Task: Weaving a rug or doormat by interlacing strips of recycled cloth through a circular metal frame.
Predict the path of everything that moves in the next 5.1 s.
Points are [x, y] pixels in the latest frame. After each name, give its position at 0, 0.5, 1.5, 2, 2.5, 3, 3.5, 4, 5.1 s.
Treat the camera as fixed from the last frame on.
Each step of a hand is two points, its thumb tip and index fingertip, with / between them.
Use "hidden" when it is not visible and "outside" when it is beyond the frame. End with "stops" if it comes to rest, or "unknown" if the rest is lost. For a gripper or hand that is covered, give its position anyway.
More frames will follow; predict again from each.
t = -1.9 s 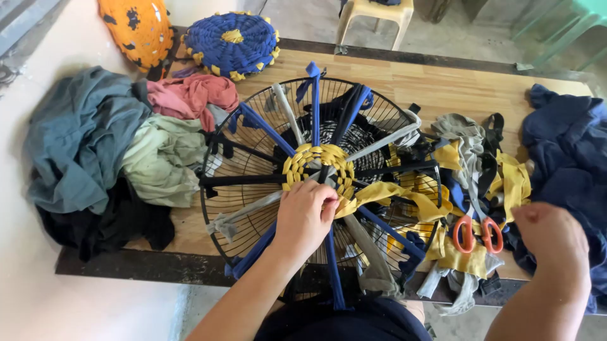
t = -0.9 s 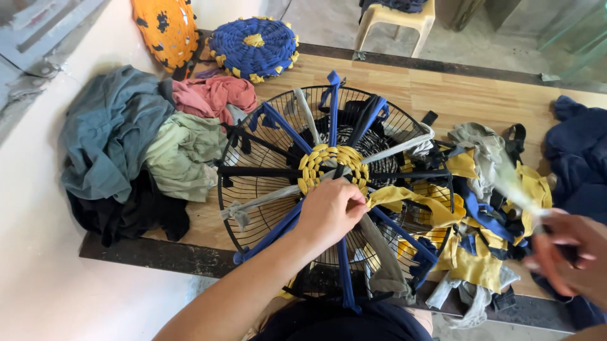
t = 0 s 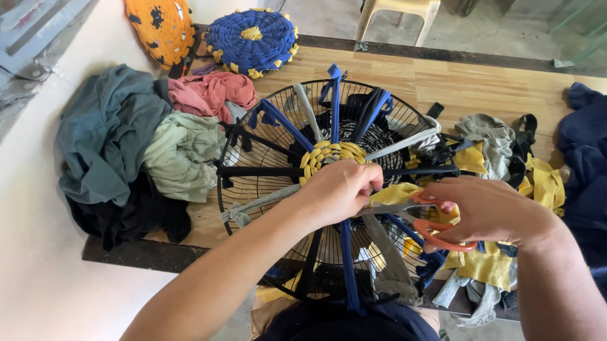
orange-handled scissors: [417, 215] [419, 230] [399, 235] [535, 182] [468, 188] [485, 187] [446, 210] [440, 236] [416, 246]
long yellow cloth strip: [398, 193] [402, 200] [402, 202] [414, 205] [414, 205] [413, 199] [397, 214] [416, 221] [427, 218]
small yellow cloth scrap: hidden hidden hidden [426, 174] [581, 273] stops
left hand: [363, 197]/[372, 190] [362, 200]/[373, 193] [366, 205]/[373, 196] [429, 171]/[428, 173] [404, 176]/[407, 174] [374, 206]/[371, 199] [377, 205]/[376, 200] [368, 209]/[367, 216] [374, 215]/[370, 213]
right hand: [426, 245]/[417, 201] [416, 244]/[417, 232] [385, 251]/[413, 246] [506, 200]/[498, 200] [445, 207]/[455, 204] [450, 203]/[451, 198] [452, 222]/[458, 218] [449, 255]/[451, 223] [408, 266]/[418, 239]

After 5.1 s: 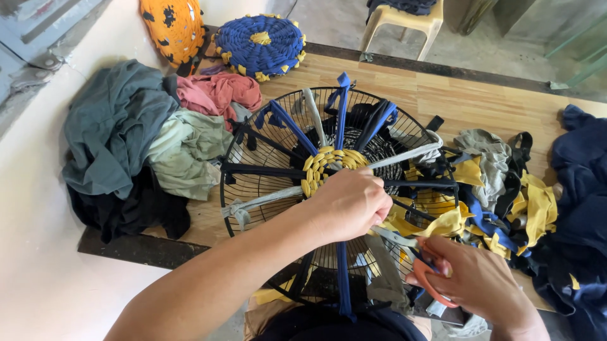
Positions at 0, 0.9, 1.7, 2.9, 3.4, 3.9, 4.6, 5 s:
orange-handled scissors: [417, 254] [493, 216] [498, 213] [438, 238] [432, 251] [420, 255] [409, 260] [522, 202]
long yellow cloth strip: [432, 225] [415, 230] [423, 227] [412, 225] [420, 228] [421, 227] [422, 233] [433, 226]
left hand: [379, 221]/[375, 220] [390, 200]/[394, 200] [373, 231]/[367, 230] [368, 225]/[365, 226] [373, 223]/[368, 224] [375, 223]/[369, 223] [382, 229]/[376, 227] [425, 209]/[423, 211]
right hand: [410, 273]/[420, 247] [494, 227]/[510, 228] [504, 218]/[505, 214] [435, 272]/[436, 217] [431, 262]/[436, 241] [415, 283]/[425, 240] [415, 263]/[418, 244] [499, 218]/[491, 224]

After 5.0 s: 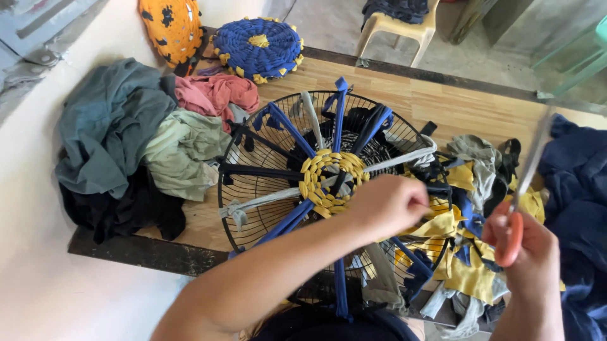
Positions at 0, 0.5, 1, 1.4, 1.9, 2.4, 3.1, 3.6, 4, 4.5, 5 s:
orange-handled scissors: [519, 199] [513, 208] [516, 221] [507, 223] [487, 228] stops
long yellow cloth strip: [432, 225] [432, 228] [417, 225] [411, 223] [426, 224] [407, 237] [311, 239] [321, 241] [414, 202] [406, 192] [396, 190]
left hand: [424, 209]/[422, 211] [397, 230]/[380, 224] [352, 254]/[338, 185] [312, 262]/[320, 205] [271, 224]/[277, 216] [318, 223]/[319, 188] [312, 252]/[309, 249] [320, 259]/[314, 261] [302, 248]/[301, 239] [311, 199]/[320, 194] [310, 202]/[318, 199]
right hand: [495, 220]/[486, 226] [496, 230]/[496, 226] [501, 232]/[520, 234] [467, 214]/[456, 214] [477, 229]/[478, 238] [477, 264]/[477, 264] [329, 264]/[328, 237] [344, 252]/[345, 241] [468, 204]/[481, 205] [357, 218]/[355, 199] [351, 221]/[353, 216]

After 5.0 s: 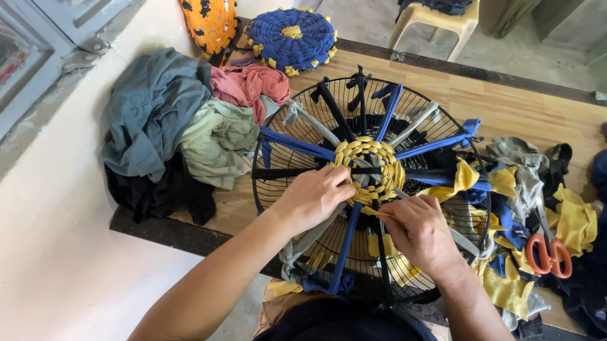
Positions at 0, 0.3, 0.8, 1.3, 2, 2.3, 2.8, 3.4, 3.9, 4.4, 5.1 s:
long yellow cloth strip: [438, 192] [440, 194] [460, 189] [445, 203] [344, 227] [369, 245] [359, 218] [440, 202] [393, 225] [372, 235] [398, 234]
left hand: [339, 198]/[348, 195] [336, 205]/[336, 199] [339, 202]/[348, 188] [320, 179]/[329, 173] [332, 209]/[336, 201] [351, 239]/[359, 224] [366, 261]/[378, 243] [341, 258]/[346, 225] [289, 215]/[299, 215] [325, 198]/[330, 192] [385, 238]/[392, 227]
right hand: [382, 220]/[385, 216] [389, 213]/[388, 207] [410, 205]/[417, 207] [512, 199]/[522, 199] [412, 224]/[409, 217] [395, 248]/[391, 228] [389, 256]/[386, 244] [498, 199]/[478, 193] [414, 227]/[412, 218] [385, 255]/[396, 250] [408, 240]/[411, 237]

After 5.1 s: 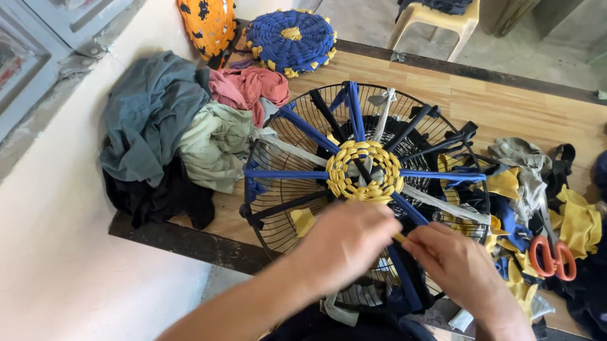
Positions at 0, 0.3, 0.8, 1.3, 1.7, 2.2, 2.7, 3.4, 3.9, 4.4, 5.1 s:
orange-handled scissors: [550, 241] [550, 241] [550, 241] [550, 241] [550, 241] [550, 241] [551, 237] [552, 234] [550, 236] [462, 274] [409, 270]
round wire weaving frame with cloth spokes: [365, 173] [365, 173] [365, 173] [365, 173] [365, 173] [375, 174] [377, 175] [371, 179] stops
long yellow cloth strip: [399, 238] [363, 223] [384, 247] [388, 259] [409, 271] [413, 271] [431, 206] [444, 204] stops
left hand: [387, 242]/[393, 230] [390, 258]/[395, 248] [365, 277]/[379, 265] [372, 288]/[385, 279] [378, 291]/[394, 287] [353, 294]/[364, 288] [354, 241]/[351, 236] [353, 223]/[348, 222] [348, 223]/[345, 216] [340, 223]/[337, 222] [345, 221]/[342, 218]
right hand: [410, 243]/[413, 240] [408, 240]/[405, 238] [397, 254]/[376, 230] [396, 253]/[376, 233] [403, 242]/[389, 238] [407, 217]/[405, 211] [470, 202]/[466, 219] [545, 256]/[556, 258] [544, 253]/[570, 256] [494, 304]/[457, 297] [468, 296]/[425, 271]

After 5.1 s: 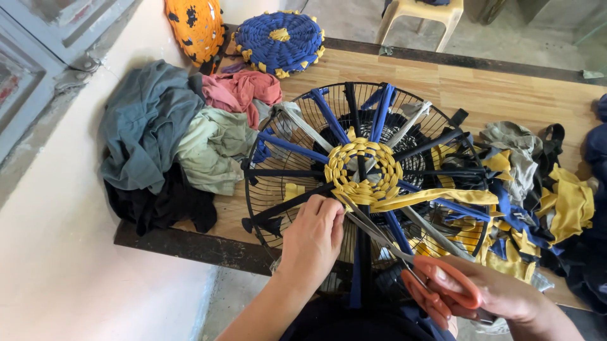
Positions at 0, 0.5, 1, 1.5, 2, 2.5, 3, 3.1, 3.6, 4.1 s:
orange-handled scissors: [406, 260] [393, 246] [532, 192] [533, 211] [533, 229] [533, 244] stops
long yellow cloth strip: [434, 194] [434, 194] [434, 194] [434, 194] [434, 194] [412, 206] [410, 216] [407, 221] [409, 229] [360, 232]
left hand: [340, 216]/[337, 213] [340, 224]/[339, 220] [341, 223]/[339, 223] [402, 249]/[399, 248] [395, 260]/[397, 250] [301, 252]/[304, 222] [298, 190]/[298, 166] [318, 185]/[327, 168] [325, 185]/[330, 182] [399, 275]/[399, 266]
right hand: [463, 280]/[422, 261] [420, 252]/[398, 245] [527, 202]/[519, 198] [486, 231]/[481, 214] [482, 219]/[484, 209] [436, 209]/[436, 196] [458, 232]/[459, 231] [456, 238]/[455, 235] [465, 246]/[472, 247] [416, 244]/[405, 241]

